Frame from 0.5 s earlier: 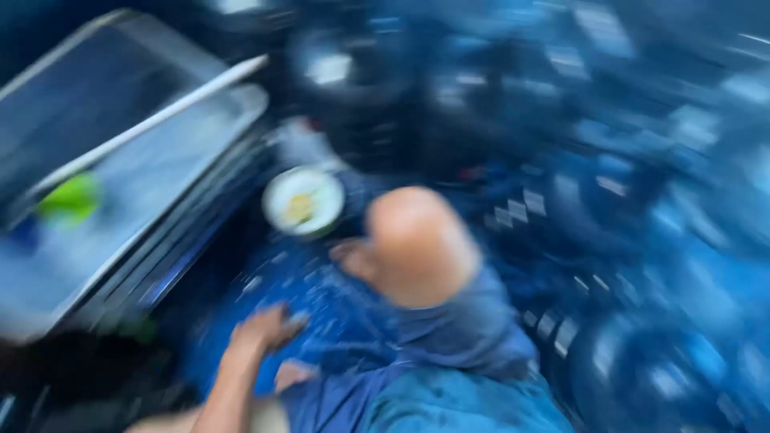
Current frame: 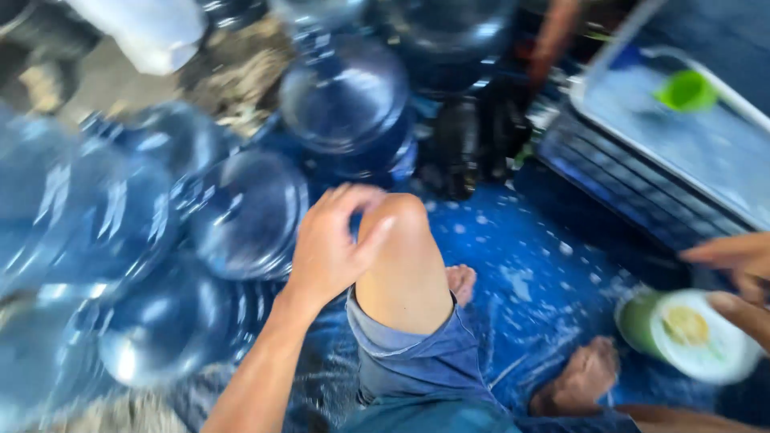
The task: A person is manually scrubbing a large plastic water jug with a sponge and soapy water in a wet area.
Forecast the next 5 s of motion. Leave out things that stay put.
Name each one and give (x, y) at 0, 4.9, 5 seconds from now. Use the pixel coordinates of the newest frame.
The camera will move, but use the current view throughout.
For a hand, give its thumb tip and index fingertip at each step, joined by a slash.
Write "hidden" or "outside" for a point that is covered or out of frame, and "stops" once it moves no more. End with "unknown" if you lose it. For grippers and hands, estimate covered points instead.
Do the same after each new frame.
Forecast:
large blue plastic water jug: hidden (580, 197) (651, 237)
small scrubbing sponge: (686, 325) (680, 306) (678, 307)
left hand: (388, 226)/(383, 204) (497, 175)/(549, 101) (582, 173)/(590, 143)

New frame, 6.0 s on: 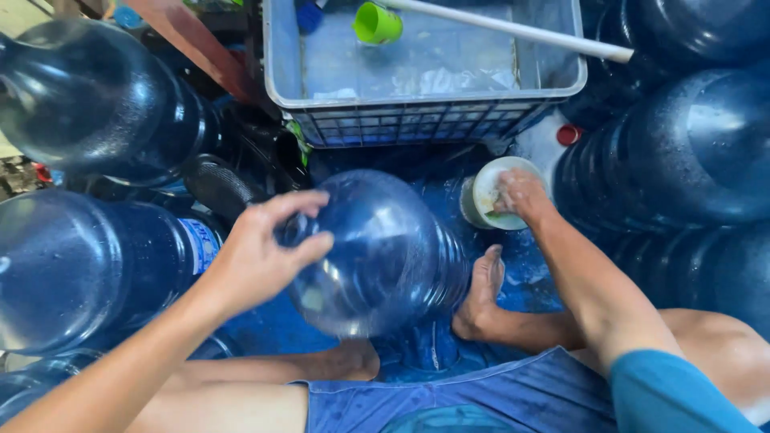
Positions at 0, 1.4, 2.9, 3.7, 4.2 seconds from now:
large blue plastic water jug: (373, 253) (359, 259) (365, 267) (374, 284) (388, 295)
small scrubbing sponge: (494, 207) (417, 225) (408, 237) (399, 236) (395, 196)
left hand: (334, 240)/(330, 197) (324, 204)/(310, 196) (354, 248)/(339, 246) (372, 271)/(362, 264) (402, 300)/(374, 273)
right hand: (502, 188)/(504, 186) (428, 275)/(409, 226) (447, 272)/(400, 242) (440, 282)/(391, 243) (428, 242)/(389, 197)

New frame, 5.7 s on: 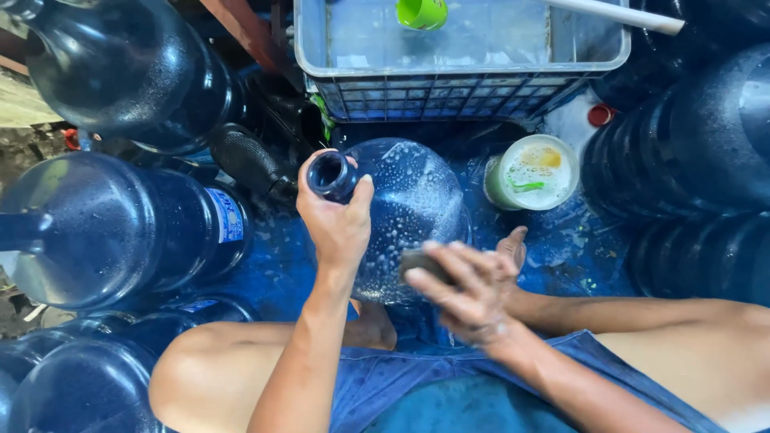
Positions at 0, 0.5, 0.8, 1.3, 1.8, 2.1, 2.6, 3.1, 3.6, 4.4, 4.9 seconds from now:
large blue plastic water jug: (391, 219) (383, 224) (374, 224) (374, 239) (367, 235) (378, 240) (370, 241) (371, 240) (388, 241) (399, 239) (391, 245)
small scrubbing sponge: (421, 265) (446, 209) (426, 256) (442, 223) (391, 251) (419, 214) (388, 291) (425, 242) (407, 232) (423, 250) (426, 212)
left hand: (372, 179)/(335, 155) (351, 175)/(320, 155) (339, 178)/(313, 157) (335, 193)/(318, 175) (331, 191)/(311, 175) (346, 213)/(320, 189) (335, 213)/(310, 190) (347, 212)/(321, 190) (373, 215)/(364, 194) (389, 228)/(379, 214) (399, 239)/(391, 228)
right hand: (441, 303)/(413, 264) (455, 246)/(436, 217) (442, 274)/(423, 252) (439, 245)/(429, 219) (425, 293)/(393, 260) (441, 259)/(404, 230) (419, 290)/(374, 283) (453, 260)/(412, 239) (451, 270)/(399, 241) (477, 283)/(419, 250) (472, 251)/(417, 212)

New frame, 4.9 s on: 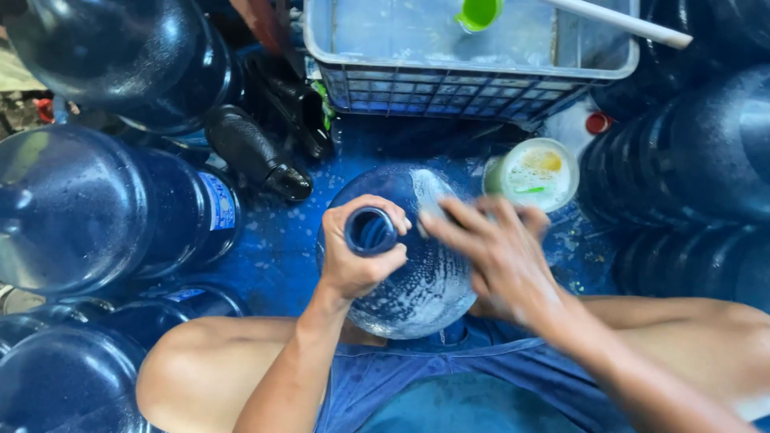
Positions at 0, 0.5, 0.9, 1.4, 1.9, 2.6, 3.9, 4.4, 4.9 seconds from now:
large blue plastic water jug: (397, 253) (420, 263) (415, 253) (391, 234) (377, 237) (373, 241) (371, 241) (375, 232) (387, 233)
small scrubbing sponge: (431, 218) (396, 185) (445, 282) (441, 272) (415, 261) (419, 281) (440, 224) (388, 243) (378, 302)
left hand: (405, 247)/(398, 236) (429, 259)/(418, 236) (410, 251)/(400, 226) (355, 212)/(326, 176) (347, 190)/(314, 183) (327, 203)/(305, 188) (336, 213)/(310, 198) (345, 207)/(324, 194) (353, 210)/(330, 195)
right hand: (476, 258)/(422, 218) (438, 198)/(388, 194) (491, 302)/(442, 272) (482, 300)/(445, 261) (398, 280)/(415, 222) (439, 285)/(421, 264) (455, 250)/(429, 232) (428, 257)/(384, 246) (420, 291)/(367, 297)

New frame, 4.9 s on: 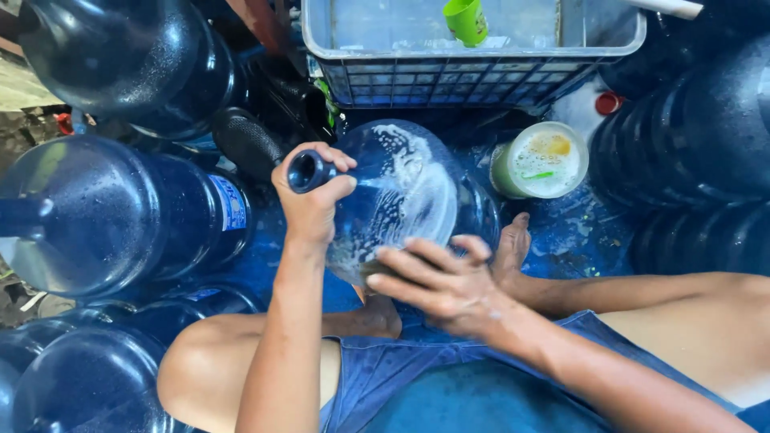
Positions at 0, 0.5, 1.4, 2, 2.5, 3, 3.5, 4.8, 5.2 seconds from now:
large blue plastic water jug: (391, 207) (385, 207) (384, 209) (384, 218) (388, 226) (400, 229) (401, 226) (375, 209) (372, 207)
small scrubbing sponge: (379, 272) (463, 204) (422, 208) (441, 207) (431, 196) (432, 231) (417, 253) (447, 190) (418, 217)
left hand: (358, 183)/(335, 166) (349, 184)/(326, 166) (346, 186)/(320, 167) (357, 201)/(334, 185) (377, 214)/(358, 196) (397, 228)/(385, 207) (390, 228)/(386, 206) (337, 158)/(311, 140) (332, 154)/(304, 139)
right hand: (421, 264)/(367, 266) (465, 232)/(454, 210) (452, 229)/(413, 213) (453, 243)/(433, 212) (472, 229)/(416, 203) (476, 259)/(417, 214) (464, 290)/(412, 241) (451, 234)/(435, 203) (432, 248)/(405, 230)

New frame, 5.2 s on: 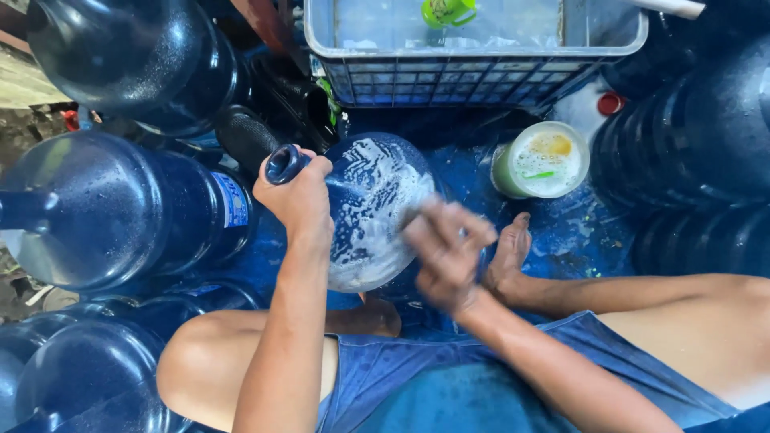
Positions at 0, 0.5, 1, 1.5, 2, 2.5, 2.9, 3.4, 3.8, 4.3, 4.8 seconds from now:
large blue plastic water jug: (367, 214) (394, 203) (388, 208) (390, 212) (398, 208) (387, 202) (380, 206) (388, 222) (401, 228) (415, 240) (426, 246)
small scrubbing sponge: (411, 223) (414, 252) (447, 223) (426, 184) (388, 263) (453, 219) (449, 205) (410, 211) (416, 252) (432, 183) (402, 164)
left hand: (326, 163)/(298, 149) (350, 180)/(320, 163) (352, 182)/(324, 163) (363, 187)/(337, 166) (370, 187)/(348, 169) (351, 174)/(323, 156) (348, 183)/(319, 163) (376, 212)/(355, 197) (397, 228)/(379, 210) (423, 243)/(418, 216) (434, 258)/(434, 228)
right hand: (426, 254)/(399, 236) (437, 274)/(408, 255) (461, 239)/(433, 225) (457, 212)/(413, 192) (433, 268)/(387, 250) (463, 235)/(446, 213) (458, 231)/(441, 211) (458, 241)/(395, 222) (477, 266)/(413, 245) (475, 228)/(421, 192) (439, 180)/(399, 173)

